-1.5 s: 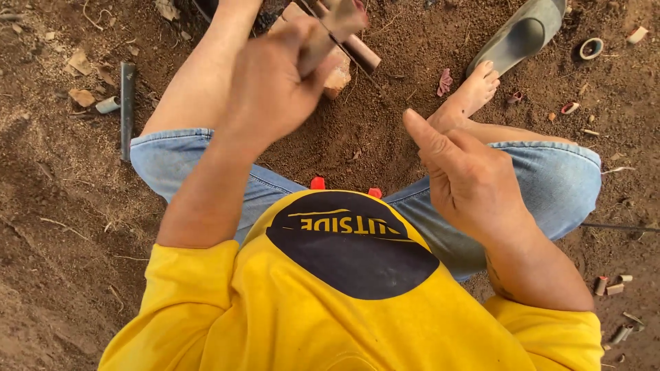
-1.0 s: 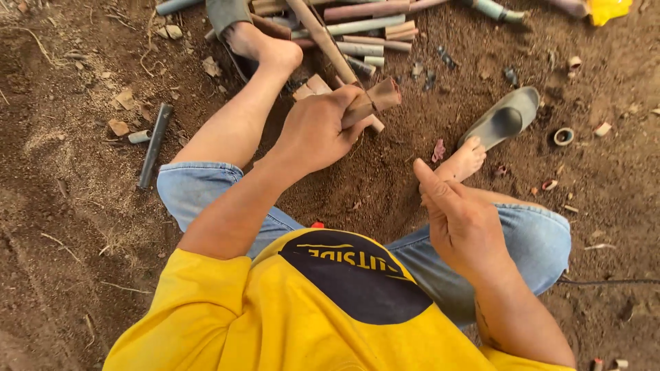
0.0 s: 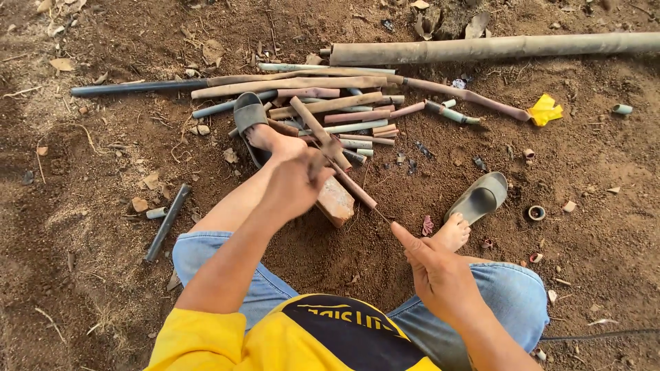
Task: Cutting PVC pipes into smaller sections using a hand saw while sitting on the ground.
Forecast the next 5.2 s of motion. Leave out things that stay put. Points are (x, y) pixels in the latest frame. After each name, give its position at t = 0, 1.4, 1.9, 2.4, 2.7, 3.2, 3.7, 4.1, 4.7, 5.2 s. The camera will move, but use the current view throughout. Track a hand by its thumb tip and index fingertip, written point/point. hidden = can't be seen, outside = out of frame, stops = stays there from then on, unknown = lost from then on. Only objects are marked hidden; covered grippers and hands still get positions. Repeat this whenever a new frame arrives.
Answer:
hand saw with black handle: (356, 192) (360, 195) (360, 194) (363, 190) (361, 193) (358, 189) (346, 188) (339, 186) (342, 194) (330, 197)
dusty brown PVC pipe: (312, 170) (315, 169) (324, 183) (341, 192) (313, 168) (317, 170) (294, 161) (292, 163) (316, 202) (305, 205)
left hand: (328, 172)/(309, 185) (328, 169)/(317, 169) (342, 180)/(322, 192) (356, 195)/(341, 197) (329, 165)/(316, 177) (327, 174)/(311, 181) (311, 162)/(295, 166) (314, 169)/(315, 153) (327, 208)/(309, 213) (324, 207)/(313, 212)
right hand: (412, 256)/(394, 226) (418, 257)/(400, 226) (417, 257)/(399, 229) (418, 255)/(400, 227) (418, 258)/(400, 229) (417, 253)/(399, 226) (412, 258)/(392, 229) (414, 263)/(392, 231) (395, 277)/(379, 244) (390, 284)/(372, 250)

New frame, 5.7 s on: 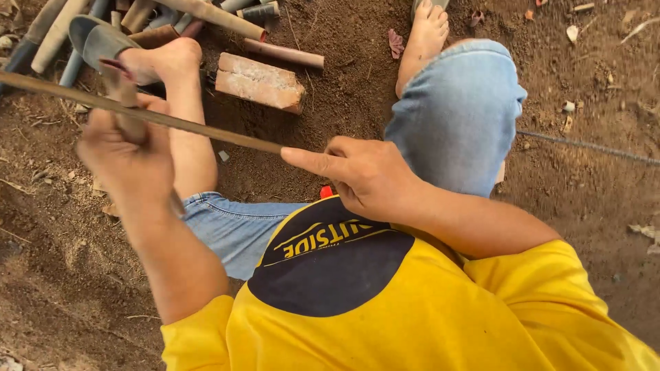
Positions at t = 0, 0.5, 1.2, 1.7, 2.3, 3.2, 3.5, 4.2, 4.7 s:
hand saw with black handle: (170, 122) (202, 116) (236, 108) (185, 99) (212, 92) (205, 62) (199, 68) (202, 46) (218, 50)
dusty brown PVC pipe: (131, 124) (139, 112) (202, 125) (118, 138) (138, 126) (264, 61) (209, 91) (134, 90) (166, 155)
left hand: (160, 102)/(153, 103) (161, 105)/(140, 128) (220, 130)/(213, 132) (96, 112)/(141, 102) (120, 94)/(154, 71) (82, 60)/(101, 53) (242, 87)/(221, 86) (158, 64)/(154, 56) (156, 111)/(174, 97)
right hand: (338, 174)/(289, 154) (344, 168)/(297, 151) (344, 165)/(311, 142) (323, 150)/(282, 124) (330, 133)/(294, 108) (330, 105)/(293, 82) (327, 113)/(287, 82) (337, 110)/(304, 65) (332, 126)/(334, 120)

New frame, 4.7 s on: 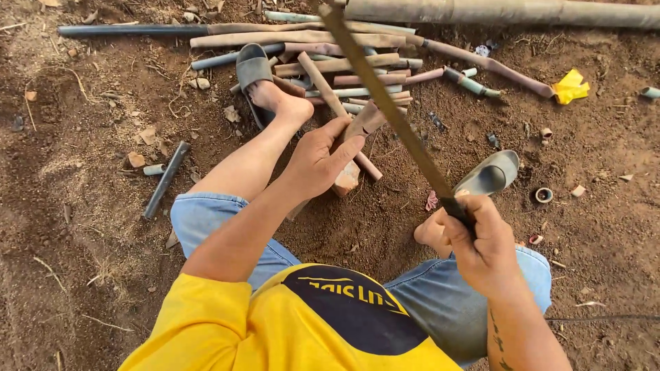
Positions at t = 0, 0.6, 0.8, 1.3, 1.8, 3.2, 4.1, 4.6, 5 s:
hand saw with black handle: (404, 134) (377, 152) (380, 150) (387, 147) (382, 150) (373, 161) (369, 162) stops
dusty brown PVC pipe: (332, 163) (326, 192) (336, 199) (325, 181) (322, 146) (298, 156) (314, 172) (338, 195) (342, 194)
left hand: (362, 140)/(365, 138) (350, 137)/(357, 141) (359, 146)/(370, 143) (351, 130)/(362, 108) (352, 135)/(341, 137) (320, 131)/(339, 123) (345, 152)/(361, 131) (367, 166)/(382, 157) (375, 167)/(386, 159)
right hand: (443, 217)/(443, 214) (445, 221)/(440, 195) (447, 220)/(447, 195) (454, 221)/(449, 194) (454, 222)/(444, 196) (448, 222)/(438, 200) stops

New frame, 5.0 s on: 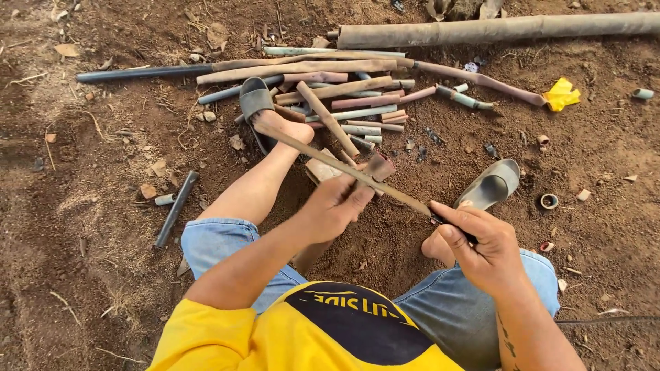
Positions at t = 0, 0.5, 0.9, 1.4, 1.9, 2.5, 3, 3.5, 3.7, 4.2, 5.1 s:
hand saw with black handle: (363, 178) (363, 180) (363, 175) (368, 170) (372, 173) (370, 174) (368, 172) (373, 170) (373, 167) (369, 178) (363, 180)
dusty brown PVC pipe: (338, 209) (335, 208) (341, 208) (324, 188) (327, 194) (334, 195) (325, 190) (337, 196) (327, 182) (327, 197) (338, 207)
left hand: (368, 181)/(380, 173) (358, 180)/(370, 168) (367, 182)/(378, 169) (345, 163)/(357, 166) (354, 170)/(366, 161) (353, 173)/(364, 165) (347, 165)/(356, 164) (358, 171)/(368, 169) (348, 162)/(357, 161) (342, 170)/(351, 149) (357, 177)/(372, 162)

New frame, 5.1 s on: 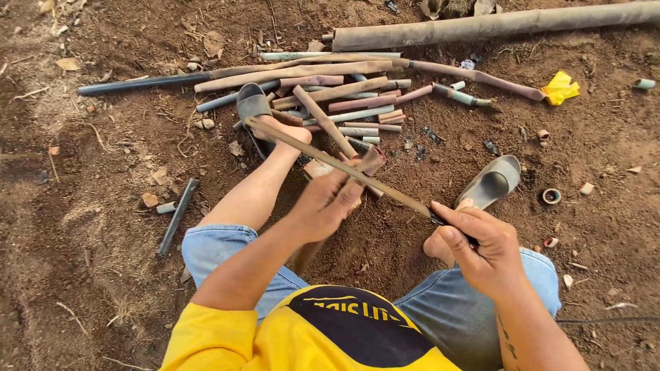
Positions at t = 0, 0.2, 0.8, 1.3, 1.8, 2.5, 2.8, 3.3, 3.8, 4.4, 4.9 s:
hand saw with black handle: (361, 178) (358, 169) (359, 176) (356, 166) (360, 173) (361, 163) (360, 169) (349, 162) (340, 166) (356, 176) (356, 175)
dusty brown PVC pipe: (335, 206) (294, 181) (330, 200) (302, 170) (334, 191) (319, 179) (330, 193) (315, 185) (324, 182) (311, 184) (294, 169)
left hand: (353, 175)/(368, 160) (307, 149)/(323, 119) (354, 176)/(364, 157) (331, 153)/(339, 124) (359, 173)/(366, 161) (354, 167)/(335, 177) (356, 179)/(346, 181) (341, 172)/(337, 174) (355, 177)/(352, 159) (339, 167)/(335, 157) (328, 156)/(321, 148)
right hand: (440, 227)/(431, 206) (442, 226)/(432, 205) (437, 227)/(429, 208) (444, 227)/(437, 207) (442, 223)/(439, 202) (436, 229)/(423, 198) (433, 227)/(422, 197) (432, 223)/(417, 197) (427, 224)/(410, 201) (429, 225)/(417, 200) (429, 220)/(417, 197)

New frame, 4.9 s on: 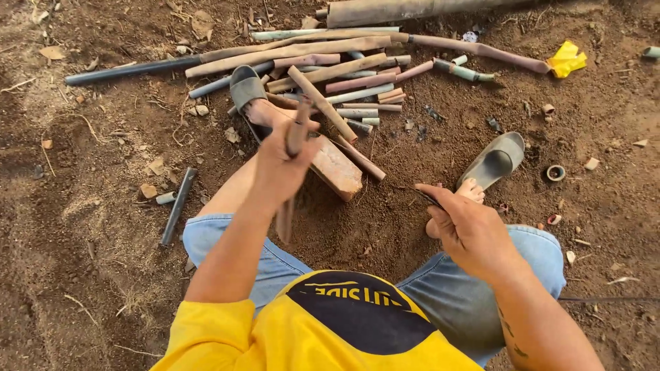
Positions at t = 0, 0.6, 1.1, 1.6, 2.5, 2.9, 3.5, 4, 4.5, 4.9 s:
hand saw with black handle: (356, 166) (361, 166) (343, 159) (347, 163) (355, 150) (361, 148) (360, 152) (348, 157) (344, 172) (349, 174)
dusty brown PVC pipe: (292, 163) (313, 187) (317, 185) (287, 166) (313, 184) (303, 172) (311, 169) (297, 166) (336, 197) (343, 193)
left hand: (327, 147)/(319, 139) (342, 167)/(335, 161) (342, 165)/(345, 154) (317, 147)/(315, 144) (325, 139)/(345, 126) (296, 120)/(317, 97) (344, 156)/(343, 141) (323, 156)/(305, 169) (363, 188)/(375, 164) (370, 192)/(381, 165)
right hand: (433, 210)/(420, 186) (431, 214)/(417, 192) (428, 213)/(415, 192) (434, 208)/(423, 185) (435, 202)/(428, 177) (437, 201)/(431, 175) (435, 209)/(430, 180) (433, 224)/(413, 193) (427, 233)/(407, 202) (431, 240)/(414, 207)

